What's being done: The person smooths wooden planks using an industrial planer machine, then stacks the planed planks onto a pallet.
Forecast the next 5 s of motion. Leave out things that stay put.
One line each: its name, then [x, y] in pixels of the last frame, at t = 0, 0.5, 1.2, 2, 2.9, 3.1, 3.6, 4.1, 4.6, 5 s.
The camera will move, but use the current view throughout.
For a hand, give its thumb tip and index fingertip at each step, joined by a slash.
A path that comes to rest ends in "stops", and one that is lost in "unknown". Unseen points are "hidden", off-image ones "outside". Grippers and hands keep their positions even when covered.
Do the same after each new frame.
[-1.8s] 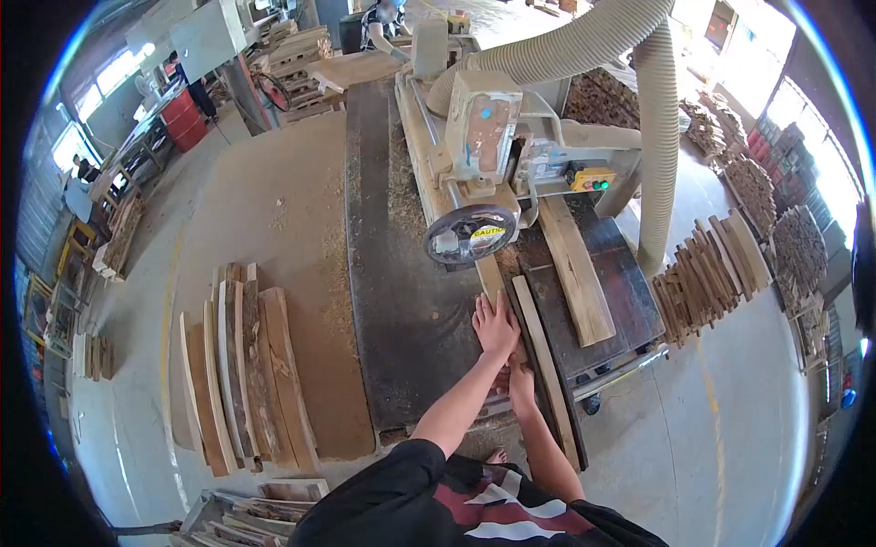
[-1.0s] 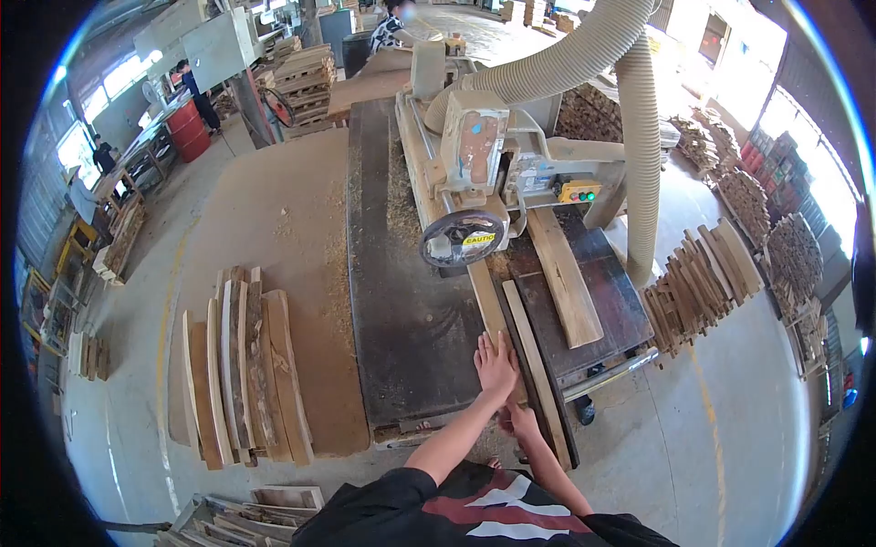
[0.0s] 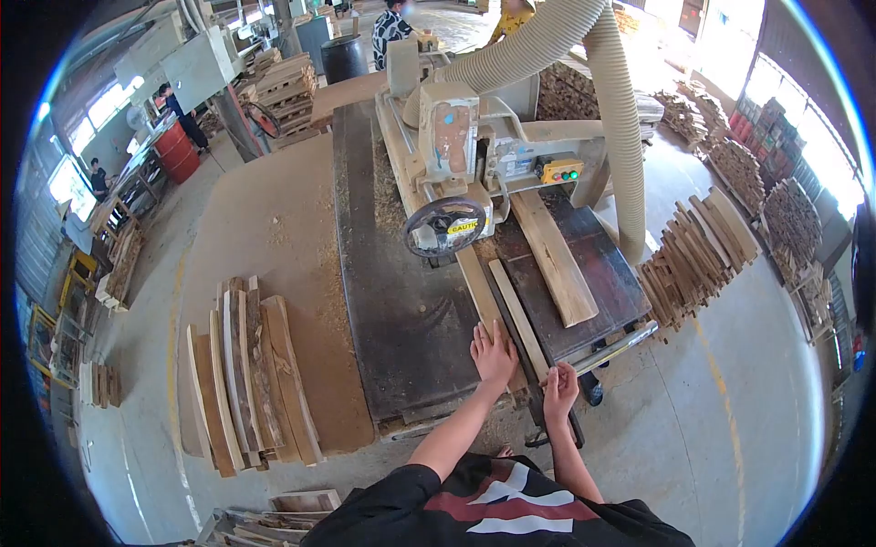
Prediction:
narrow light wooden plank: [486, 306] [483, 306] [483, 306] [484, 305] [492, 311] [492, 307] [489, 305] [479, 292] [473, 276] [473, 278]
left hand: [510, 340]/[493, 320] [510, 341]/[492, 320] [510, 342]/[493, 320] [510, 342]/[494, 320] [513, 344]/[497, 322] [512, 343]/[497, 321] [510, 342]/[494, 321] [500, 319]/[488, 300] [488, 296]/[477, 279] [488, 294]/[477, 277]
right hand: [555, 370]/[557, 363] [555, 369]/[554, 365] [555, 370]/[555, 366] [556, 370]/[553, 367] [557, 371]/[557, 368] [556, 372]/[556, 369] [552, 371]/[552, 367] [513, 388]/[500, 398] [505, 354]/[492, 364] [502, 341]/[488, 355]

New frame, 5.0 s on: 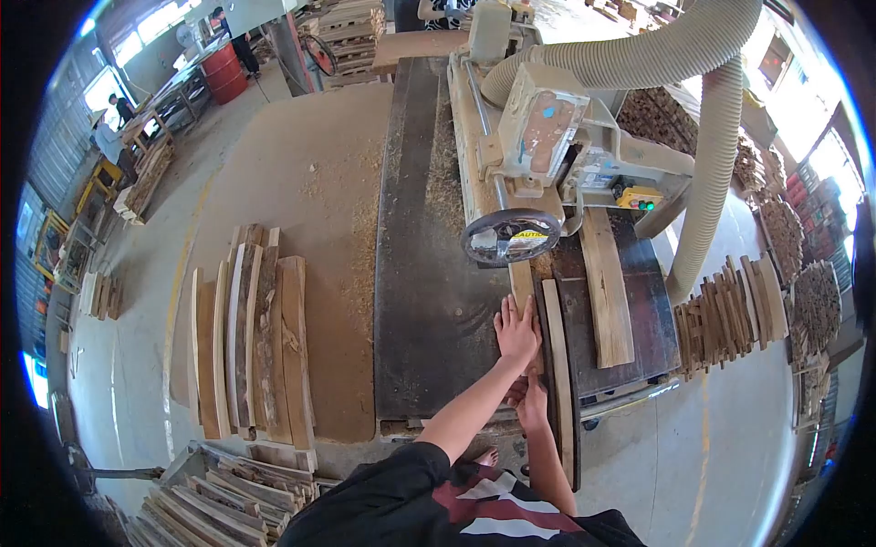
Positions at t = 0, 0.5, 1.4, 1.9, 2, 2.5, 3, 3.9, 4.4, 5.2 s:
pale thick wooden plank: hidden hidden hidden hidden hidden hidden hidden [226, 300] [250, 332] [435, 395]
slim pale wooden plank: hidden hidden hidden hidden hidden hidden hidden hidden [277, 330] [347, 335]
left hand: [534, 317]/[528, 296] [535, 318]/[528, 296] [538, 321]/[532, 298] [537, 321]/[531, 298] [536, 320]/[531, 296] [536, 320]/[530, 296] [536, 309]/[530, 287] [243, 357]/[227, 342] [248, 365]/[242, 355] [437, 400]/[457, 391]
right hand: [534, 370]/[516, 381] [534, 370]/[517, 377] [536, 370]/[515, 380] [534, 370]/[517, 380] [534, 370]/[516, 380] [534, 371]/[519, 381] [536, 359]/[519, 369] [517, 288]/[503, 296] [524, 351]/[512, 350] [541, 409]/[530, 407]

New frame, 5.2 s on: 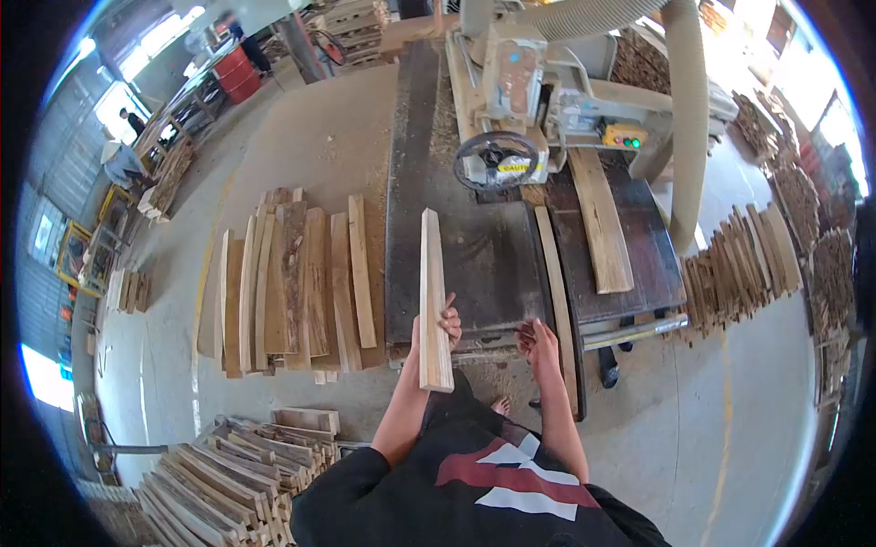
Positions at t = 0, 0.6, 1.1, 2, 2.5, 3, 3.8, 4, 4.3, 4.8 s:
pale thick wooden plank: [434, 301] [476, 281] [522, 256] [515, 227] [512, 217] [512, 218] hidden hidden hidden hidden
slim pale wooden plank: [361, 271] [361, 271] [361, 271] [361, 271] [361, 271] [361, 271] [372, 235] [390, 229] [376, 165] [385, 44]
left hand: [436, 304]/[454, 296] [472, 282]/[471, 286] [527, 270]/[507, 258] [526, 244]/[501, 233] [524, 233]/[500, 223] [475, 213]/[467, 203] [399, 269]/[386, 253] [367, 261]/[362, 251] [341, 290]/[332, 276] [352, 311]/[333, 297]
right hand: [538, 322]/[528, 322] [486, 346]/[486, 346] [540, 338]/[522, 350] [531, 295]/[517, 310] [528, 289]/[515, 302] [523, 240]/[512, 252] [404, 311]/[413, 300] [418, 304]/[428, 298] [411, 229]/[413, 232] [402, 199]/[399, 199]

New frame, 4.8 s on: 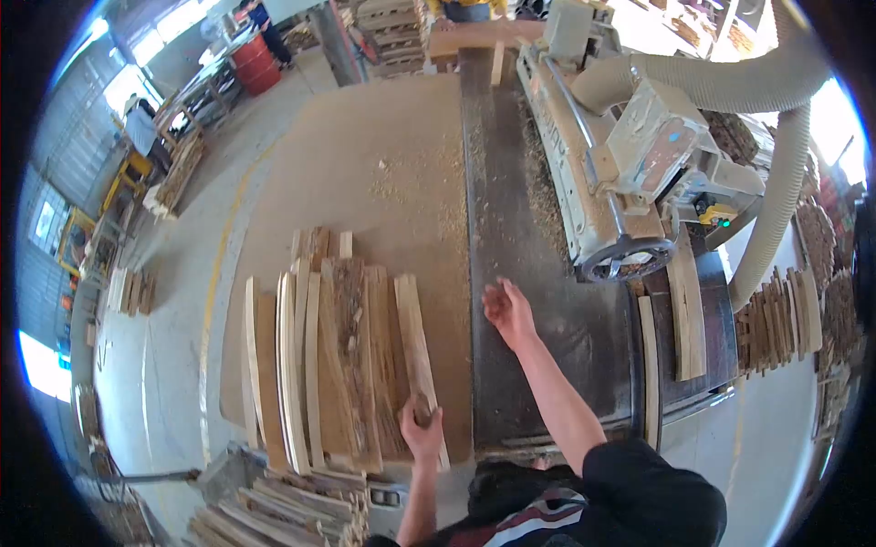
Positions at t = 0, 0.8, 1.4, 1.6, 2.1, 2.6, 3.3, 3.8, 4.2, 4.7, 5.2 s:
narrow knotted brown plank: [419, 366] [562, 401] [614, 357] [615, 341] [614, 317] [617, 377] [615, 342] [618, 306] [617, 282] hidden hidden
wide bark-edged plank: [352, 358] [352, 358] [352, 358] [352, 358] [352, 358] [352, 358] [352, 358] [352, 358] [352, 358] [361, 357] [576, 395]
left hand: [438, 412]/[412, 395] [580, 427]/[570, 409] [635, 400]/[634, 380] [633, 368]/[631, 347] [633, 333]/[627, 312] [637, 420]/[629, 394] [632, 371]/[620, 351] [605, 299]/[587, 284] [372, 398]/[340, 386] [409, 417]/[372, 395] [577, 444]/[569, 426]
right hand: [508, 284]/[499, 280] [573, 484]/[571, 465] [620, 450]/[599, 456] [620, 421]/[605, 431] [623, 387]/[608, 397] [628, 470]/[625, 462] [626, 423]/[604, 435] [623, 340]/[609, 349] [616, 288]/[601, 298] [598, 373]/[585, 381] [589, 476]/[579, 469]

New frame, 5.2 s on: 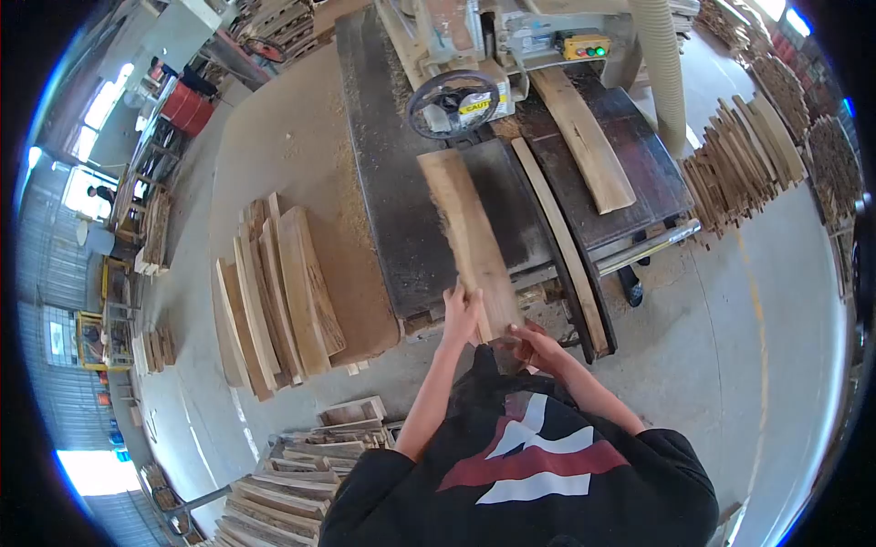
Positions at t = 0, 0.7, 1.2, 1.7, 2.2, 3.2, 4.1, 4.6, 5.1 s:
wide bark-edged plank: [472, 249] [502, 194] [495, 174] [486, 170] [493, 177] [484, 145] hidden hidden hidden
wide smooth tan plank: [301, 290] [301, 290] [301, 290] [301, 290] [301, 290] [297, 283] [491, 261] [516, 213] [493, 164]
left hand: [480, 294]/[470, 279] [502, 217]/[479, 213] [491, 193]/[470, 189] [483, 195]/[463, 189] [490, 197]/[470, 190] [311, 295]/[288, 290] [516, 289]/[496, 269] [539, 233]/[523, 216] [505, 170]/[488, 152]
right hand: [512, 329]/[505, 326] [539, 250]/[525, 270] [529, 228]/[517, 245] [518, 227]/[509, 237] [527, 227]/[514, 245] [490, 147]/[482, 160] [512, 360]/[508, 349] [554, 295]/[542, 308] [530, 233]/[517, 251]

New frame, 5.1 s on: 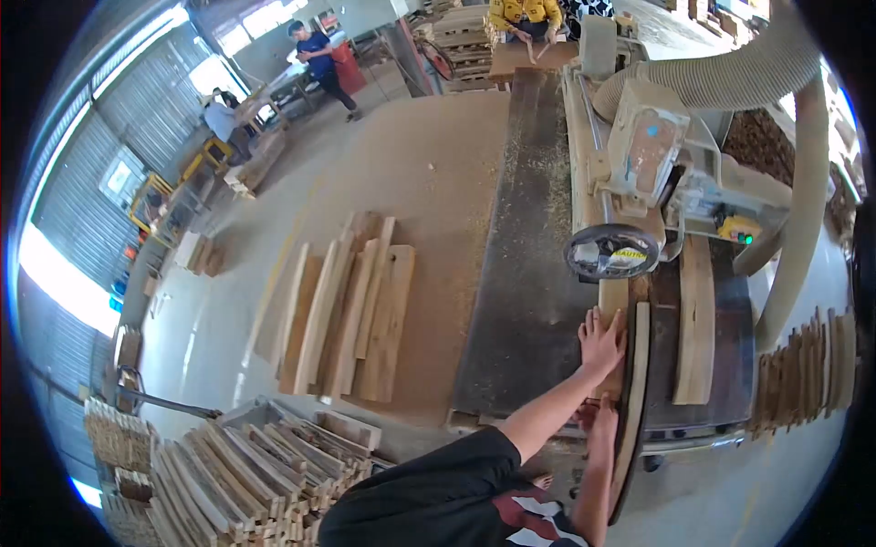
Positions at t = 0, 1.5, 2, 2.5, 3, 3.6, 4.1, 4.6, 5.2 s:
wide rough-edged plank: [387, 323] [492, 368] [556, 416] [604, 384] [605, 330] [588, 297] hidden hidden hidden
narrow tan wooden plank: [350, 321] [350, 321] [350, 321] [350, 321] [350, 321] [350, 321] [365, 338] [505, 400] [591, 415]
left hand: [620, 330]/[615, 306] [484, 409]/[489, 389] [547, 445]/[572, 451] [606, 409]/[579, 390] [609, 330]/[589, 317] [400, 334]/[398, 318] [355, 357]/[349, 345] [499, 412]/[496, 397] [594, 443]/[599, 421]
right hand: [608, 395]/[589, 404] [537, 436]/[517, 435] [544, 517]/[549, 497] [586, 467]/[566, 470] [604, 389]/[586, 402] [613, 304]/[596, 317] [591, 343]/[581, 346] [548, 467]/[540, 459] [555, 494]/[548, 486]

